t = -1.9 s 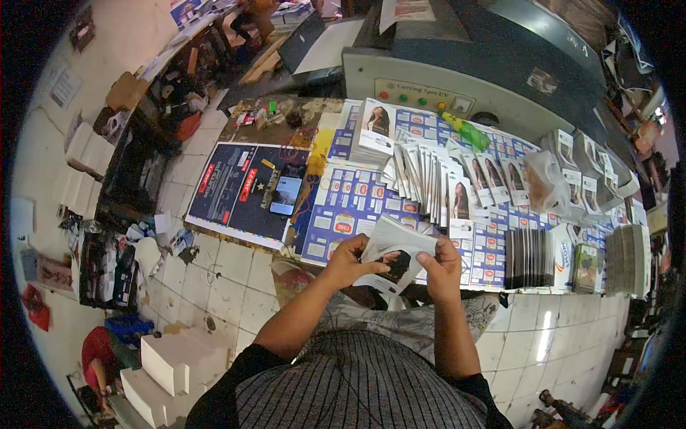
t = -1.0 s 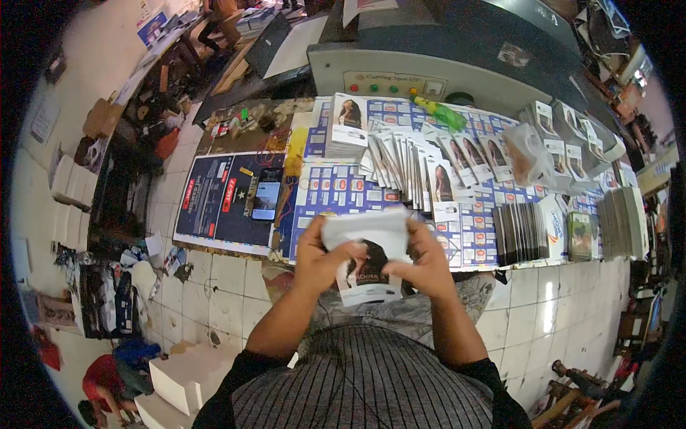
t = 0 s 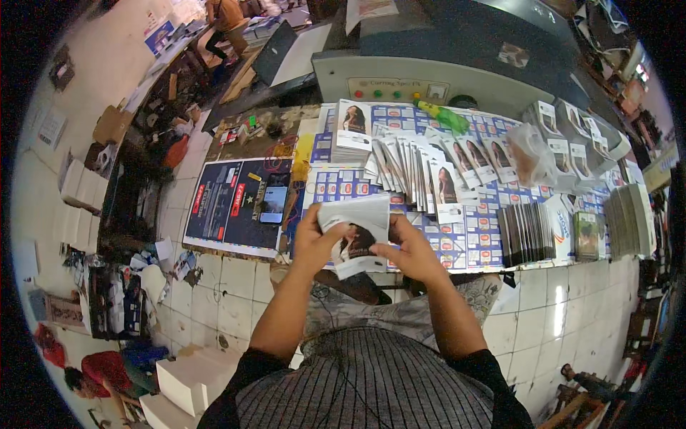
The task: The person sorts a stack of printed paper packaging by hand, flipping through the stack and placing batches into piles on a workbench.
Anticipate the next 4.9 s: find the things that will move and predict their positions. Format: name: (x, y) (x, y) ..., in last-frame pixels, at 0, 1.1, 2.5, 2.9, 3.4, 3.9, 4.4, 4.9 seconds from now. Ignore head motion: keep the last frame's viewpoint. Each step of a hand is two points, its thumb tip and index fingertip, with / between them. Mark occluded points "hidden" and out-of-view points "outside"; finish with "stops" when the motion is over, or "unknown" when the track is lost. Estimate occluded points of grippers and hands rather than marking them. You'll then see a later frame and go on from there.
stack of printed paper packaging with a woman's portrait: (357, 234) (349, 217) (326, 260) (366, 223) (373, 234) (381, 246) (374, 233) (373, 228)
left hand: (345, 224)/(337, 206) (339, 225)/(345, 218) (339, 255)/(370, 243) (355, 217)/(349, 208) (370, 252)/(359, 228) (371, 260)/(367, 236) (369, 253)/(359, 236) (374, 251)/(366, 236)
right hand: (370, 257)/(378, 218) (362, 241)/(376, 232) (350, 313)/(356, 237) (362, 245)/(384, 204) (373, 249)/(392, 211) (388, 249)/(387, 220) (384, 234)/(389, 207) (380, 221)/(397, 191)

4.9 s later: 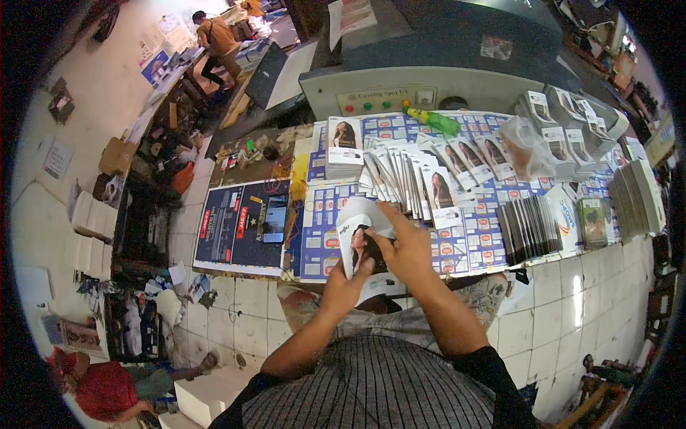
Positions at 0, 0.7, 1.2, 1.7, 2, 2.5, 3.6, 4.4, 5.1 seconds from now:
stack of printed paper packaging with a woman's portrait: (364, 241) (335, 282) (339, 285) (339, 286) (335, 286) (331, 288) (316, 296) (332, 287) (342, 283)
left hand: (368, 263)/(360, 249) (332, 256)/(357, 226) (314, 256)/(334, 239) unknown
right hand: (368, 234)/(382, 203) (351, 319)/(358, 216) (354, 311)/(358, 214) (358, 290)/(359, 221) (358, 297)/(363, 249) (359, 295)/(366, 252) (355, 345)/(360, 305) (365, 294)/(377, 276) (377, 274)/(384, 252)

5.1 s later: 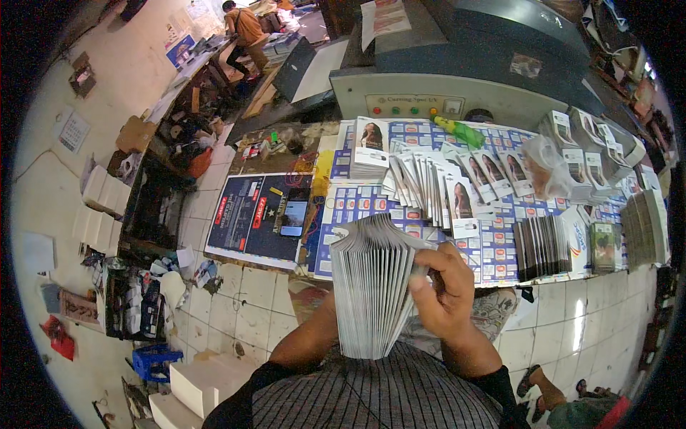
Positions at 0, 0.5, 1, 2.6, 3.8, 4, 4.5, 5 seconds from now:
right hand: (406, 276)/(417, 255) (393, 285)/(412, 257) (395, 279)/(409, 256) (387, 291)/(415, 248) (384, 295)/(415, 248) (383, 295)/(414, 247) (400, 272)/(411, 241) (377, 292)/(408, 249)

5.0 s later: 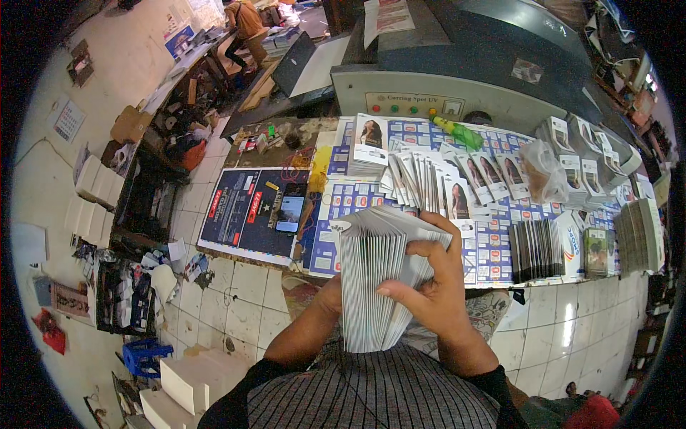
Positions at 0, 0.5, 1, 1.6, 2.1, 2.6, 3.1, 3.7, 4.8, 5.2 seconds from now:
right hand: (378, 291)/(410, 248) (381, 289)/(409, 248) (393, 279)/(410, 247) (380, 287)/(406, 253) (383, 284)/(408, 255) (399, 268)/(405, 247) (376, 292)/(408, 253) (382, 285)/(404, 251) (376, 297)/(408, 255) (375, 298)/(407, 257)

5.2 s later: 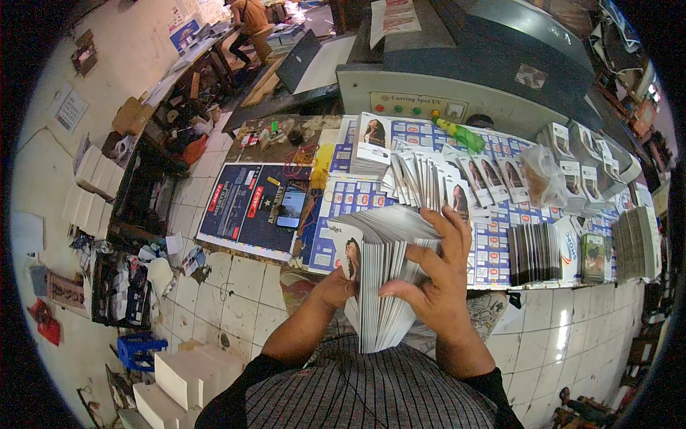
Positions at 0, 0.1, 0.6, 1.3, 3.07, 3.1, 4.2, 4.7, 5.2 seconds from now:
right hand: (378, 293)/(411, 253) (378, 293)/(411, 253) (381, 283)/(412, 250) (397, 266)/(403, 246) (376, 287)/(407, 252) (376, 287)/(407, 252) (380, 281)/(407, 251) (382, 282)/(406, 252) (393, 272)/(413, 229)

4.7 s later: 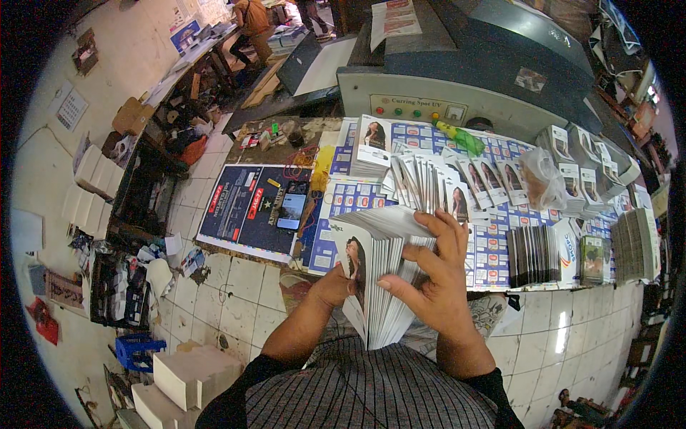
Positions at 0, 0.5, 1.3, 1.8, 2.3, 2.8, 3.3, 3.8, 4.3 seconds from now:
stack of printed paper packaging with a woman's portrait: (376, 270) (376, 271) (376, 269) (380, 262) (364, 264) (365, 257) (381, 234) (384, 242) (374, 236)
left hand: (370, 284)/(386, 249) (367, 283)/(381, 255) (366, 278)/(378, 247) (368, 270)/(376, 251) (355, 277)/(358, 251) (356, 267)/(362, 251) (370, 254)/(365, 242) (376, 259)/(358, 223) (366, 253)/(352, 235)
right hand: (383, 283)/(407, 254) (394, 273)/(414, 230) (396, 269)/(395, 228) (404, 254)/(402, 242) (374, 257)/(384, 249) (370, 248)/(382, 224) (381, 248)/(396, 225) (384, 259)/(403, 224) (376, 252)/(380, 233)

